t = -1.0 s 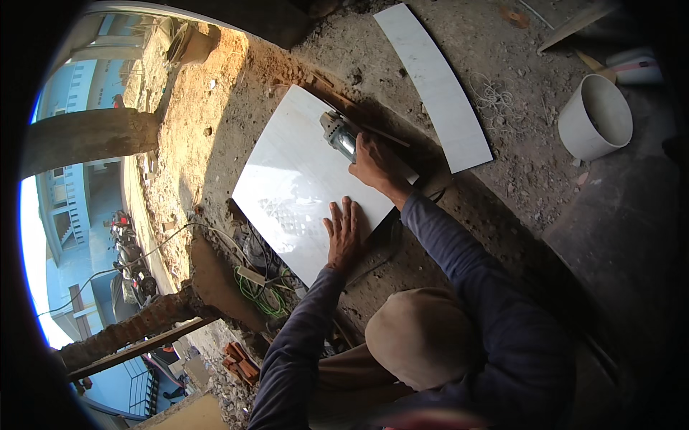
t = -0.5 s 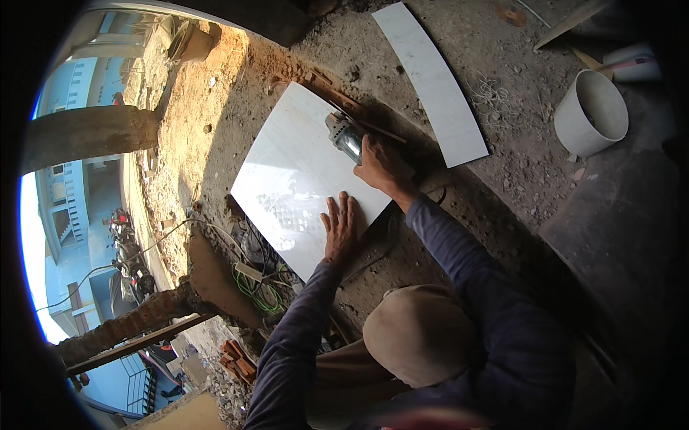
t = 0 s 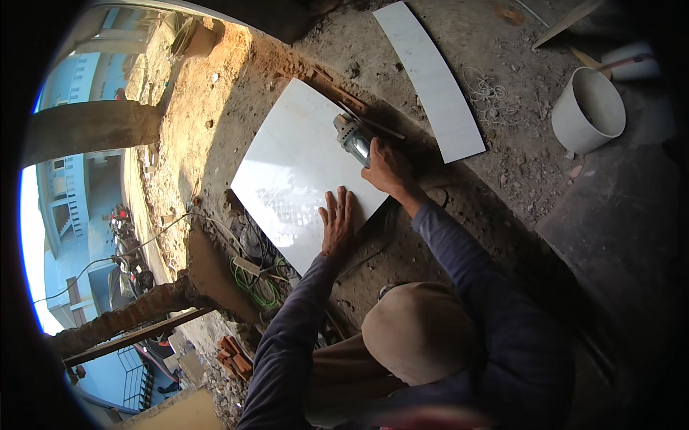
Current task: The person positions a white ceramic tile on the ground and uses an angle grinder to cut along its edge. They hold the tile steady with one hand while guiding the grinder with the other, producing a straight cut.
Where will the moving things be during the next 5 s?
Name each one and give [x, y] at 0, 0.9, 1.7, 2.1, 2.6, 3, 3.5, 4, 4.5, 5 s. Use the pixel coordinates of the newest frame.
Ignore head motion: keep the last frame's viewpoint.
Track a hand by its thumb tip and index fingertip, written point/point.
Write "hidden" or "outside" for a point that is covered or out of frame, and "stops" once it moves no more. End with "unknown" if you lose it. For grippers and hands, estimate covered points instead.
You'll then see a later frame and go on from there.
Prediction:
teal angle grinder: [355, 140] [371, 152] [393, 172] [410, 185] [408, 175] [406, 174] [421, 185] [449, 227] [435, 218] [453, 217]
left hand: [358, 224]/[347, 193] [363, 226]/[346, 192] [365, 224]/[346, 191] [367, 220]/[349, 189] [413, 210]/[384, 183] [415, 212]/[385, 185] [398, 259]/[393, 221] [373, 285]/[380, 282] [428, 294]/[430, 269] [339, 258]/[342, 252]
right hand: [368, 168]/[378, 140] [383, 180]/[392, 156] [405, 202]/[414, 175] [416, 217]/[431, 192] [410, 210]/[429, 189] [413, 208]/[430, 189] [423, 229]/[437, 204] [463, 262]/[454, 247] [462, 252]/[435, 250] [467, 253]/[465, 221]

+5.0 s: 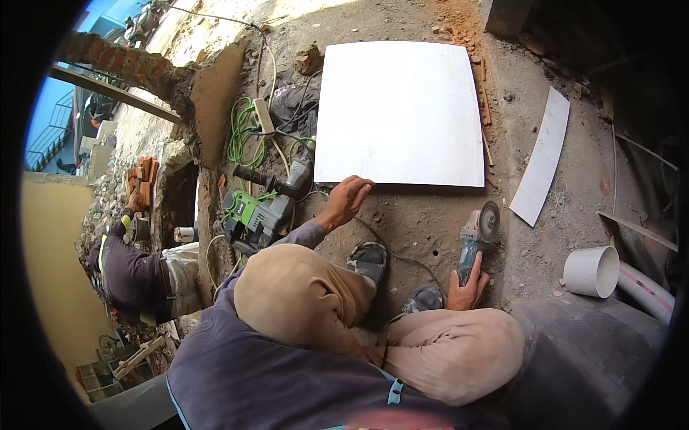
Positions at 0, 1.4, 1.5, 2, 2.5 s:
left hand: [370, 188]/[371, 185] [321, 116]/[322, 126] stops
right hand: [456, 275]/[481, 253] [457, 268]/[482, 250] [455, 267]/[479, 248] [453, 261]/[477, 242] [450, 258]/[483, 243]

